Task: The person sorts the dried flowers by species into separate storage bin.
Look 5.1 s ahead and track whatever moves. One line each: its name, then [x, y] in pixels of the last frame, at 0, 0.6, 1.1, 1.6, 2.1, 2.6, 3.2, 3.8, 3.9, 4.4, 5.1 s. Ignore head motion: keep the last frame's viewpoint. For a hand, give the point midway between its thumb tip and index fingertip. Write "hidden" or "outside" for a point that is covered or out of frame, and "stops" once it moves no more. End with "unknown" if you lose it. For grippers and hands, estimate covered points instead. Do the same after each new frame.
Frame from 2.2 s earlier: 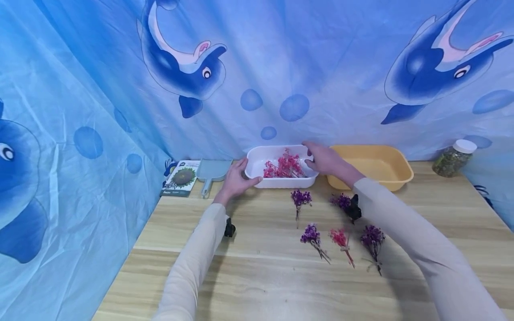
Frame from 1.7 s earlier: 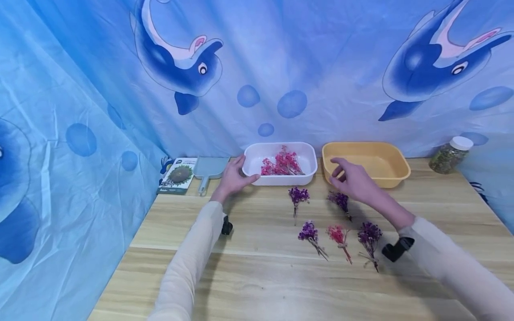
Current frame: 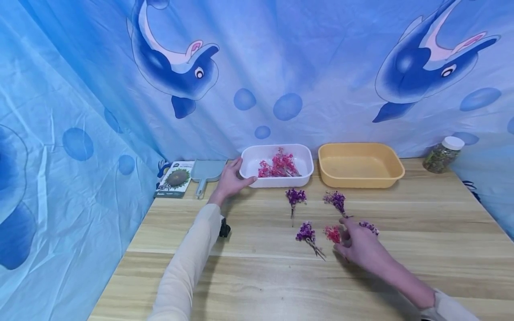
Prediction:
pink dried flower bunch: [334, 236] [330, 236] [329, 232] [327, 214] [315, 193] [288, 171] [262, 162] [253, 155] [253, 155] [255, 171] [255, 171]
right hand: [335, 235] [330, 238] [330, 232] [325, 215] [313, 191] [286, 169] [260, 161] [253, 154] [252, 155] [249, 155] [290, 157]

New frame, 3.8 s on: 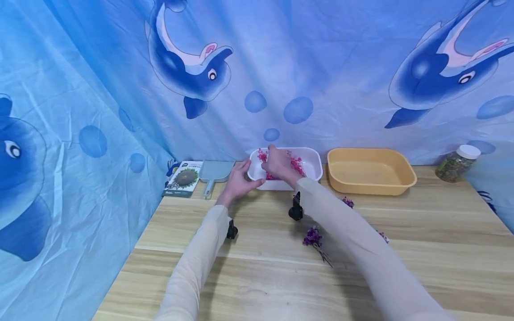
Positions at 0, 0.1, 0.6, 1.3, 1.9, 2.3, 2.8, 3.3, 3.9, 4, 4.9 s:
pink dried flower bunch: [263, 157] [262, 158] [264, 173] stops
left hand: [252, 170] [252, 170] [251, 170] [252, 170] [253, 170] [253, 166] [279, 177] [288, 201] [291, 205] [291, 204] [299, 202]
right hand: [262, 156] [262, 157] [259, 157] [300, 160] [356, 177] [378, 179] [411, 171] [406, 171] stops

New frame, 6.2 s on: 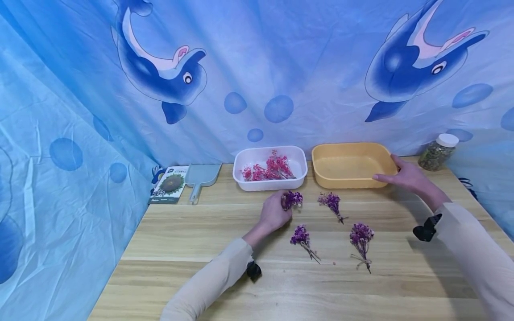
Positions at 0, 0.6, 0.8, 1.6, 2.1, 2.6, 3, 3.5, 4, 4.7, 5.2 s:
purple dried flower bunch: [291, 202] [296, 193] [302, 187] [319, 166] [331, 154] [338, 149] [342, 154] [344, 158] [351, 173] stops
left hand: [285, 204] [291, 194] [297, 189] [314, 167] [327, 154] [332, 149] [334, 154] [340, 158] [337, 159] [329, 188] [330, 194]

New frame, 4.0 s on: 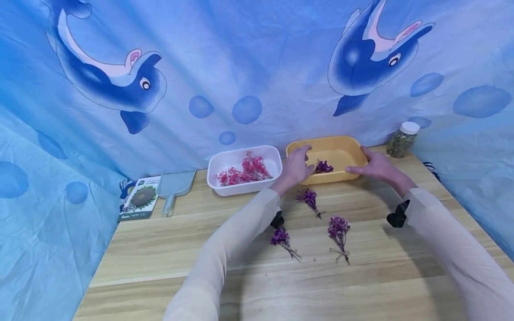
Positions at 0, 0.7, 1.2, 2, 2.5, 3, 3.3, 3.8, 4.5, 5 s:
purple dried flower bunch: [310, 201] [310, 201] [310, 200] [312, 202] [313, 202] [314, 200] [313, 193] [312, 170] [309, 153] [309, 152]
left hand: [309, 156] [302, 185] [304, 191] [313, 198] [311, 201] [312, 199] [313, 192] [309, 168] [308, 150] [307, 150]

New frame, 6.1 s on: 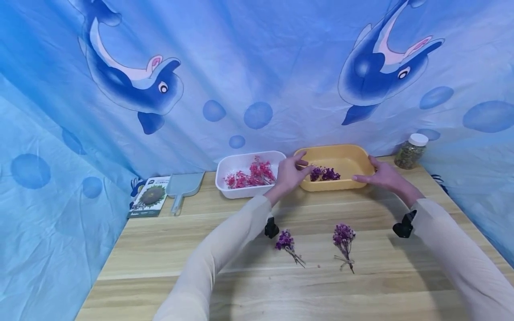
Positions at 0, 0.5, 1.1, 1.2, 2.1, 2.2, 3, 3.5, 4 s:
purple dried flower bunch: [288, 245] [288, 245] [288, 245] [288, 245] [286, 243] [287, 242] [288, 236] [294, 210] [319, 179]
left hand: [307, 159] [297, 178] [281, 207] [280, 213] [282, 235] [281, 236] [288, 235] [295, 209] [319, 176]

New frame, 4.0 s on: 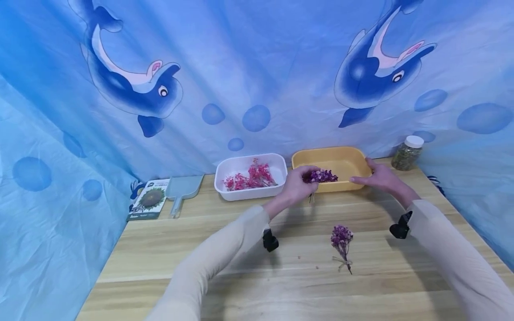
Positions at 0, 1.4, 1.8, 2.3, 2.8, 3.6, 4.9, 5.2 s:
purple dried flower bunch: [316, 180] [342, 161] [344, 163] hidden hidden hidden hidden hidden
left hand: [316, 177] [345, 162] [348, 164] [347, 161] [343, 171] [338, 220] [343, 241] [339, 240]

